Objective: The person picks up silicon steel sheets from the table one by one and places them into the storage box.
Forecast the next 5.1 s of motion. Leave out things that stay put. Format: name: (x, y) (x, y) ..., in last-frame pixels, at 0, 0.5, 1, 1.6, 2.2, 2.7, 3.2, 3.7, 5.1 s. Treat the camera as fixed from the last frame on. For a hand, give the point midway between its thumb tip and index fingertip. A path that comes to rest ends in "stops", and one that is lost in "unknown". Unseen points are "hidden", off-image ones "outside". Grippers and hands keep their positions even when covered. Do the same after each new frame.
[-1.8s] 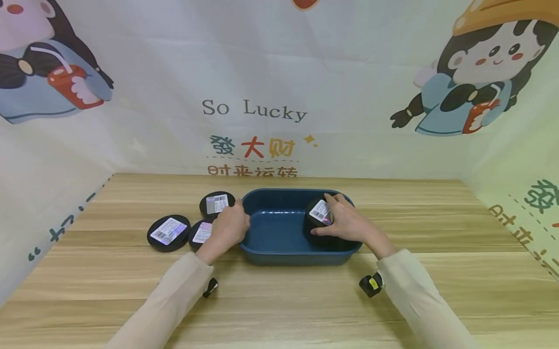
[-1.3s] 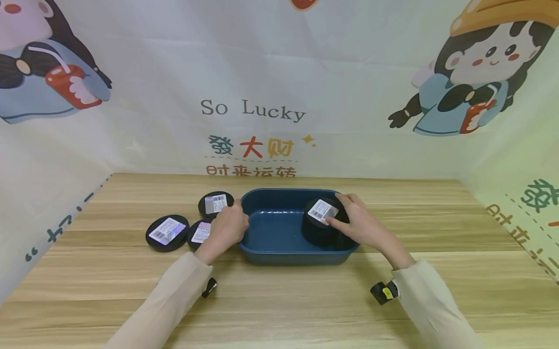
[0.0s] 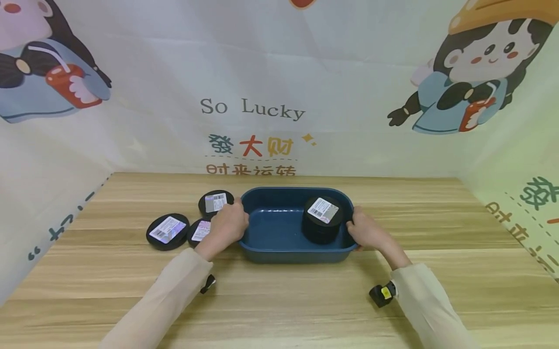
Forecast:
black round steel sheet with label: (204, 234) (204, 234) (204, 234) (211, 235) (212, 234) (212, 235) (214, 236) (214, 237) (229, 202)
left hand: (238, 204) (241, 200) (227, 201) (216, 224) (217, 228) (218, 227) (218, 231) (217, 232) (233, 198)

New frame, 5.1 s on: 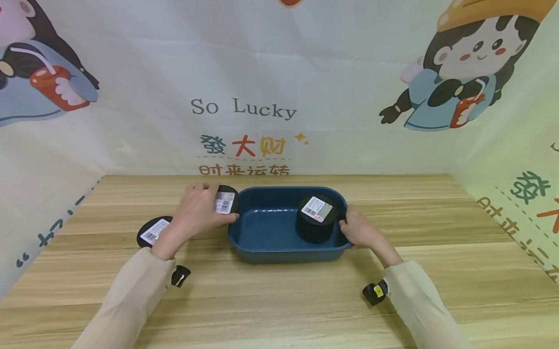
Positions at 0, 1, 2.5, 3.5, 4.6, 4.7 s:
black round steel sheet with label: (222, 203) (262, 213) (264, 227) stops
left hand: (226, 199) (263, 208) (265, 223) (262, 206) (195, 204) (190, 206)

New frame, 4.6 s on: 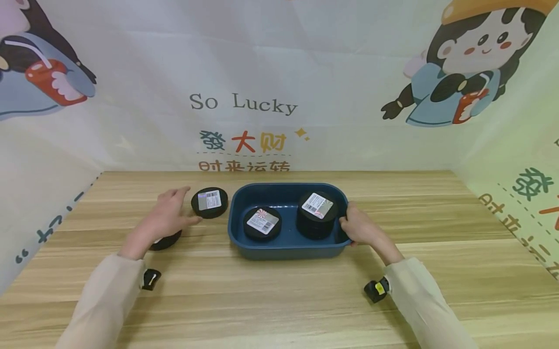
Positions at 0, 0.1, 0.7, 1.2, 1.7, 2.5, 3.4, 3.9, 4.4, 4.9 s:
black round steel sheet with label: (160, 234) (160, 234) (160, 234) (160, 231) (160, 231) (160, 231) (168, 219) (187, 207) (204, 204) (223, 201)
left hand: (195, 200) (189, 203) (172, 220) (172, 226) (169, 228) (168, 230) (173, 218) (192, 206) (207, 201) (226, 197)

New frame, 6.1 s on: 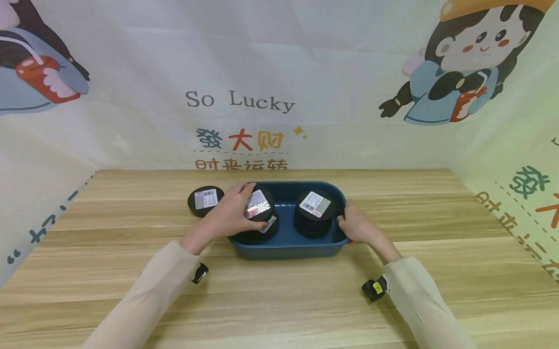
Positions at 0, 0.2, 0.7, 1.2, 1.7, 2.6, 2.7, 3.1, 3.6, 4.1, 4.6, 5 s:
black round steel sheet with label: (256, 205) (258, 208) (260, 213) stops
left hand: (256, 201) (258, 204) (260, 209) (261, 213) (261, 213) (261, 214) (261, 214) (263, 204) (246, 183) (222, 183) (213, 188) (210, 190)

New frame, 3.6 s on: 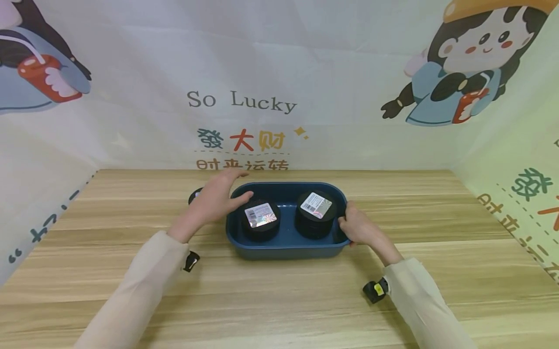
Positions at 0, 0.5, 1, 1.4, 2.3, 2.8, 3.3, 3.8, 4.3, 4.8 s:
black round steel sheet with label: (203, 200) (203, 200) (203, 200) (203, 200) (209, 202) (209, 201) (206, 204) (204, 201) (214, 188) (227, 183)
left hand: (247, 183) (223, 183) (214, 188) (211, 191) (213, 196) (212, 202) (209, 205) (207, 202) (216, 188) (227, 181)

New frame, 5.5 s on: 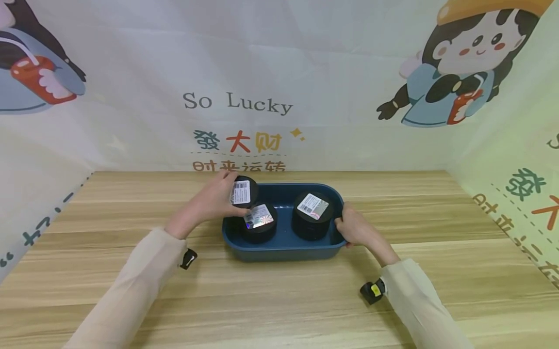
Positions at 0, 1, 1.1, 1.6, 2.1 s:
black round steel sheet with label: (240, 193) (253, 206) (253, 207) (255, 208) hidden
left hand: (242, 192) (254, 203) stops

